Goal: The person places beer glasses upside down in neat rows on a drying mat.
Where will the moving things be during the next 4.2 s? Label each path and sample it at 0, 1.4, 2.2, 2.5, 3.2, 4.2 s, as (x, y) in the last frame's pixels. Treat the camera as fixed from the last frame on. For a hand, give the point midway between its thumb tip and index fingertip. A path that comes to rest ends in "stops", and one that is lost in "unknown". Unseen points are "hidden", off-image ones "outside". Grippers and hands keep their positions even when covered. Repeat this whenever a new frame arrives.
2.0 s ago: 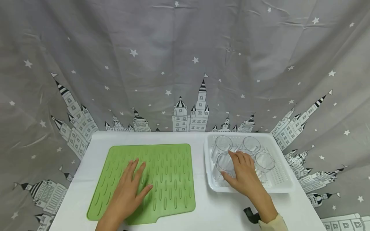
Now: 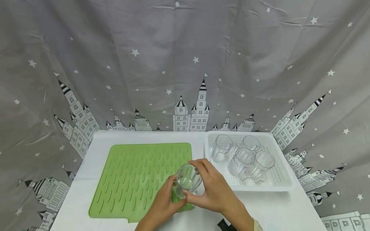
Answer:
clear glass beer mug: (187, 182) (179, 190) (170, 191) (167, 191) (165, 190) (129, 156)
left hand: (179, 186) (169, 187) (167, 187) (165, 186) (161, 185) (123, 149)
right hand: (180, 177) (193, 175) (211, 166) (239, 155) (251, 152) (251, 152)

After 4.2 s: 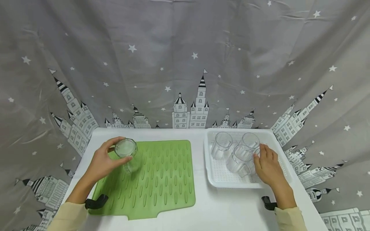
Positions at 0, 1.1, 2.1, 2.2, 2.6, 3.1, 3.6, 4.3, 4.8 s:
clear glass beer mug: (128, 154) (119, 144) stops
clear glass beer mug: (260, 162) (260, 162) (260, 162) (260, 162) (260, 162) (260, 162) (260, 162) (260, 161) (267, 154)
left hand: (122, 147) (112, 137) (107, 136) (105, 137) (102, 152) (108, 172) (113, 178) stops

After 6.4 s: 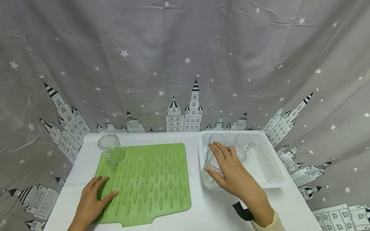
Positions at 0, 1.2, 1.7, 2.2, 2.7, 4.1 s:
clear glass beer mug: (214, 167) (174, 171) (171, 174) (170, 175) (169, 178) (151, 185)
left hand: (107, 183) (130, 180) (165, 179) (167, 181) (159, 180) (147, 176)
right hand: (200, 156) (158, 162) (155, 166) (156, 167) (165, 163) (180, 165)

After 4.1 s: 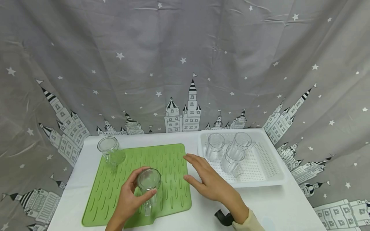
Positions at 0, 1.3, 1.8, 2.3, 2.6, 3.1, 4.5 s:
clear glass beer mug: (150, 186) (151, 187) (150, 172) (144, 152) (143, 151) stops
left hand: (146, 177) (147, 177) (145, 165) (139, 146) (138, 143) (137, 141) (106, 190)
right hand: (178, 165) (221, 150) unknown

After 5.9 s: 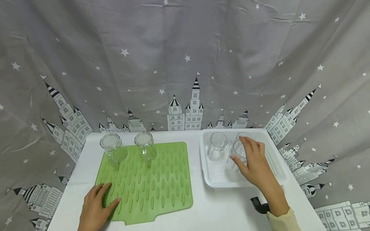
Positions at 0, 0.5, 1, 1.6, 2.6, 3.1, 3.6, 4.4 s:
clear glass beer mug: (237, 156) (235, 156) (200, 162) (186, 166) (176, 175) (174, 176) (163, 183) (163, 185)
left hand: (109, 190) (109, 190) (109, 190) (116, 188) (176, 182) (164, 180) (160, 177) (160, 179)
right hand: (229, 147) (224, 148) (187, 153) (172, 158) (163, 168) (172, 162) (176, 165) (218, 140)

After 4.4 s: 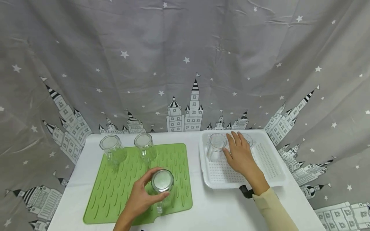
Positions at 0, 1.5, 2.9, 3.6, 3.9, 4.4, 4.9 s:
clear glass beer mug: (162, 186) (169, 164) (175, 146) stops
left hand: (159, 180) (164, 157) (168, 139) (122, 176) (97, 188) (100, 191) (100, 191)
right hand: (217, 141) (229, 138) stops

